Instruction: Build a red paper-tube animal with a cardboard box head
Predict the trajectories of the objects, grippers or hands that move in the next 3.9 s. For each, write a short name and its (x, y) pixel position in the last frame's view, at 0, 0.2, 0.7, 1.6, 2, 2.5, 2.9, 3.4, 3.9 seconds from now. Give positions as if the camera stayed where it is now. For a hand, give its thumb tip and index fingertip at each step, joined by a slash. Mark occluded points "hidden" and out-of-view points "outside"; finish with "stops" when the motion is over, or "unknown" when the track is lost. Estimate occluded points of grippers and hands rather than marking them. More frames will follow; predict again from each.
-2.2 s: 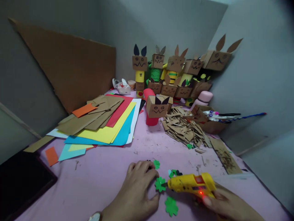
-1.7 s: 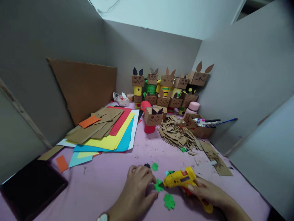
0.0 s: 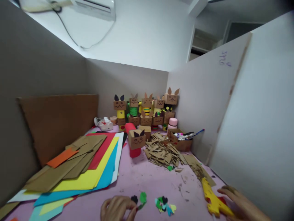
green paper flower: hidden (141, 180) (139, 160) (138, 154) (138, 153) (138, 152) (137, 153) (137, 152) (138, 151)
right hand: (225, 216)/(216, 194) (185, 179)/(182, 178) (143, 161)/(143, 162) (142, 154)/(140, 154) stops

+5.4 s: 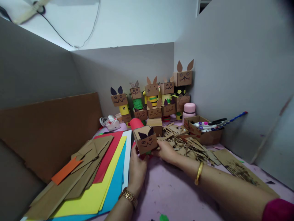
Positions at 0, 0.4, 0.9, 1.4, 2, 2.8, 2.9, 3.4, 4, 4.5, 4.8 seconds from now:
left hand: (148, 153)/(141, 142) (148, 155)/(141, 143) (146, 154)/(139, 142) (147, 156)/(141, 144) (139, 181)/(135, 170) outside/(155, 216) outside/(158, 218) outside/(158, 210) outside outside/(143, 199) (134, 204)/(138, 201)
right hand: (153, 154)/(150, 147) (154, 154)/(150, 148) (154, 154)/(151, 149) (155, 152)/(151, 149) (168, 160)/(163, 159) outside outside outside outside (187, 196)/(192, 206) (197, 182)/(191, 174)

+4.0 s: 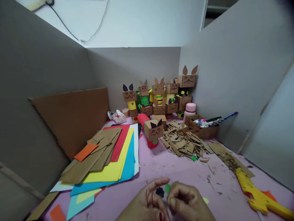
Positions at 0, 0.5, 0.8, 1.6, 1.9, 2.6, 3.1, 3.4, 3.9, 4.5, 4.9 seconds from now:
left hand: (163, 216)/(168, 182) (156, 184)/(154, 169) (148, 171)/(150, 171) (157, 153)/(162, 148) (155, 152)/(159, 148) (151, 152)/(156, 147) (153, 153)/(156, 151) (154, 152)/(157, 149) (156, 151)/(160, 148) (158, 169)/(158, 176) (157, 172)/(153, 184)
right hand: (168, 201)/(170, 210) (189, 163)/(191, 171) (195, 156)/(190, 154) (181, 166)/(174, 165) (181, 167)/(174, 169) (180, 168)/(173, 172) (181, 169)/(172, 173) (181, 168)/(172, 172) (182, 169)/(172, 173) (190, 160)/(187, 160) (191, 159)/(190, 152)

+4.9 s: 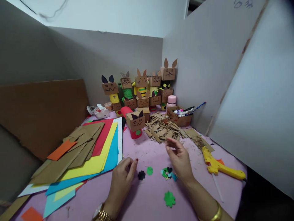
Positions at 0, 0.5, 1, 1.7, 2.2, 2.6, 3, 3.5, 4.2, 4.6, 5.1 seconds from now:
black paper flower: (142, 175) (142, 175) (142, 175) (143, 173) (143, 171) (143, 175) (143, 178) (144, 173) (150, 185) (153, 198) (153, 198)
large green paper clover: (170, 199) (170, 199) (170, 199) (170, 199) (170, 199) (170, 199) (170, 199) (170, 199) (170, 199) (170, 200) (163, 184)
left hand: (137, 161)/(134, 171) (137, 162)/(138, 163) (139, 164)/(142, 162) (147, 169)/(149, 171) (151, 179)/(157, 179) (141, 169)/(142, 176) (146, 175)/(150, 177) (142, 173)/(144, 177) (146, 185)/(152, 176) (149, 181)/(148, 194) (147, 171)/(150, 181)
right hand: (167, 145)/(167, 139) (175, 172)/(171, 169) (161, 162)/(157, 163) (149, 168)/(148, 175) (161, 161)/(162, 167) (161, 164)/(168, 174) (153, 182)/(148, 170) (155, 171)/(152, 174) (152, 180)/(159, 187) (168, 191)/(162, 189) (165, 175)/(163, 181)

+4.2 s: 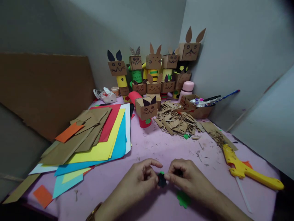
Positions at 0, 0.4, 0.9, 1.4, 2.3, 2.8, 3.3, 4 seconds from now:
black paper flower: (162, 180) (165, 195) stops
large green paper clover: (183, 198) (184, 199) (175, 179) stops
left hand: (158, 181)/(164, 170) (160, 175)/(159, 190) (158, 165)/(161, 176) (163, 174)/(165, 185) (182, 208)/(180, 209) (167, 185)/(169, 191) (157, 169)/(161, 171) (168, 180)/(172, 177)
right hand: (165, 176)/(172, 183) (182, 189)/(174, 185) (179, 171)/(176, 177) (198, 143)/(196, 153) (186, 161)/(182, 162) (183, 163)/(181, 166) (181, 162)/(179, 166) (168, 173)/(169, 178)

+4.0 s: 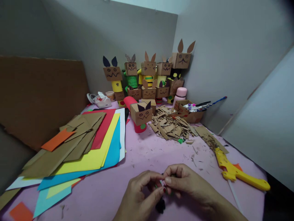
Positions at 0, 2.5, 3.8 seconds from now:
tiny pink paper cutout: (163, 183) (168, 163) (168, 163)
left hand: (163, 188)/(167, 185) (161, 184)/(161, 195) (149, 178)/(147, 177)
right hand: (163, 180)/(164, 185) (178, 162)/(178, 166) (168, 187)/(164, 189)

